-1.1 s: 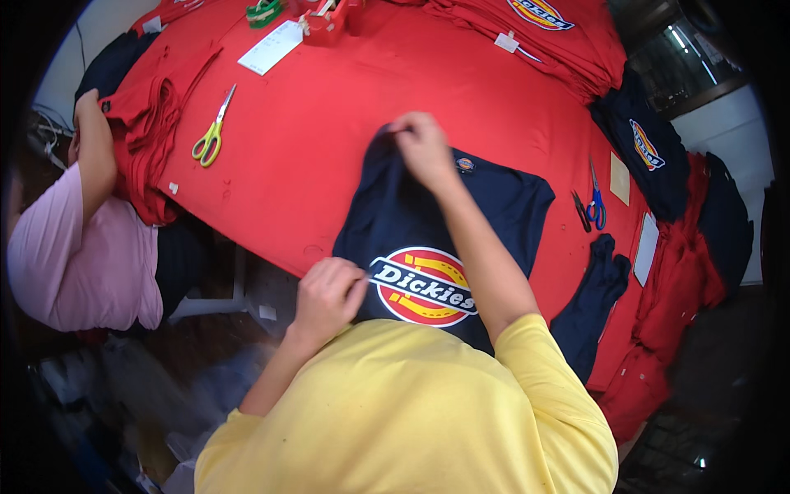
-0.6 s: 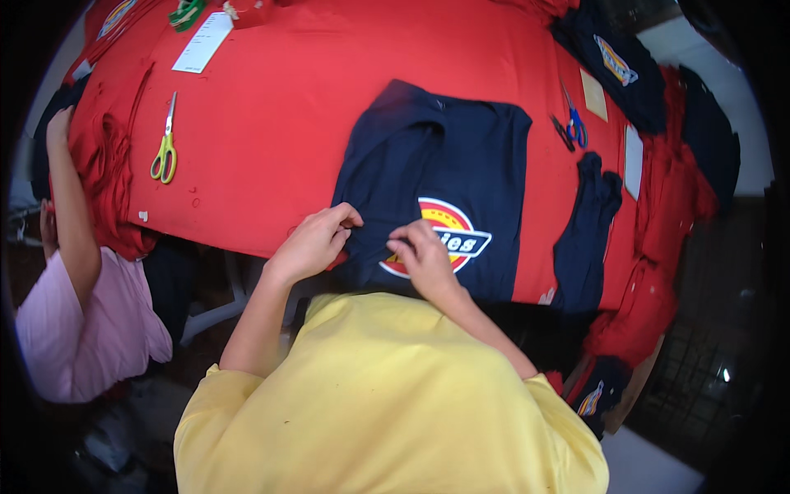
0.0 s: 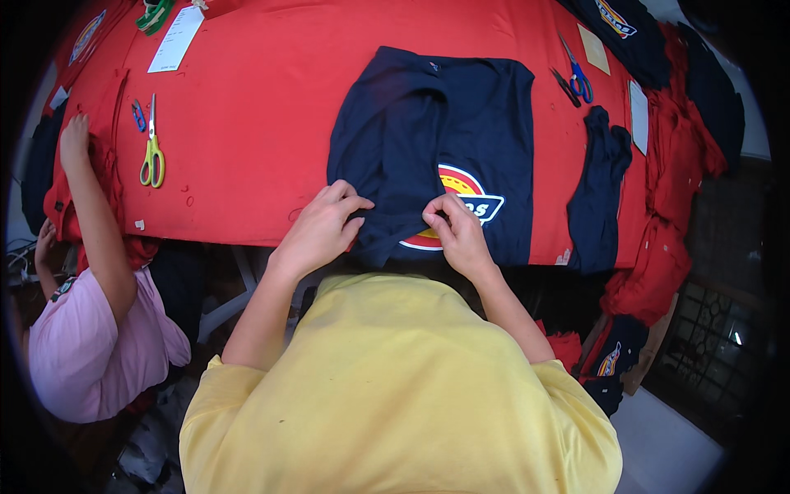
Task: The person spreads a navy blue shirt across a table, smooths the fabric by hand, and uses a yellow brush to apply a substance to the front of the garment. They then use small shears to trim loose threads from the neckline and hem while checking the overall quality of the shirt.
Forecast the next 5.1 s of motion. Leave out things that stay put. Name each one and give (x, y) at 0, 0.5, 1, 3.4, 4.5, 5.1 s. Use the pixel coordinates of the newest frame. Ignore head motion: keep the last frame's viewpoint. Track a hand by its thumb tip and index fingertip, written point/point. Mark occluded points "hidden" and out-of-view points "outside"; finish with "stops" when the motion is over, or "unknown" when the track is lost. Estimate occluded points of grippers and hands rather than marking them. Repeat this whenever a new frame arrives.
navy blue Dickies shirt: (430, 154) (434, 160) (411, 165) (411, 68) (412, 80) (402, 94)
left hand: (360, 222)/(366, 206) (276, 159)/(279, 178) (417, 216)/(428, 190) (303, 150)/(285, 110) (248, 156)/(247, 129) (294, 206)/(295, 183)
right hand: (429, 217)/(431, 215) (519, 164)/(527, 160) (441, 138)/(434, 137) (507, 158)/(506, 141) (530, 187)/(537, 183) (515, 227)/(509, 220)

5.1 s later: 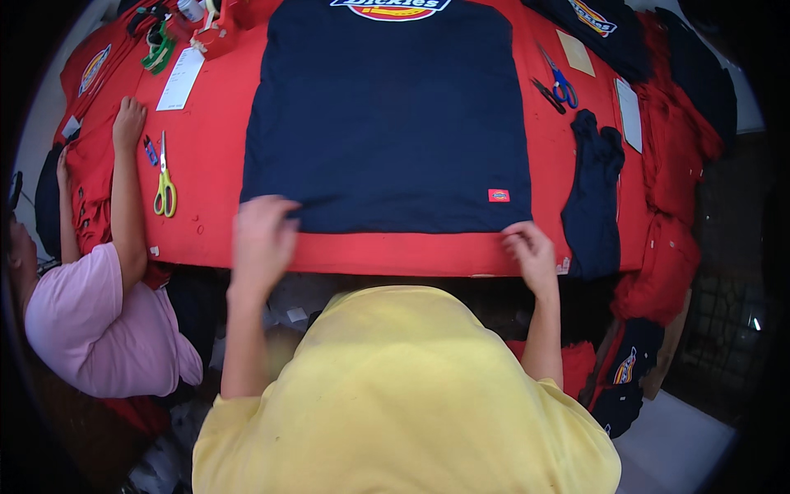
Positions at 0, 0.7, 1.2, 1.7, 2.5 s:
navy blue Dickies shirt: (388, 121) (391, 109) outside outside (387, 120)
left hand: (294, 230)/(293, 208) (404, 174)/(402, 167) unknown
right hand: (509, 241)/(502, 234) (445, 199)/(446, 197) unknown

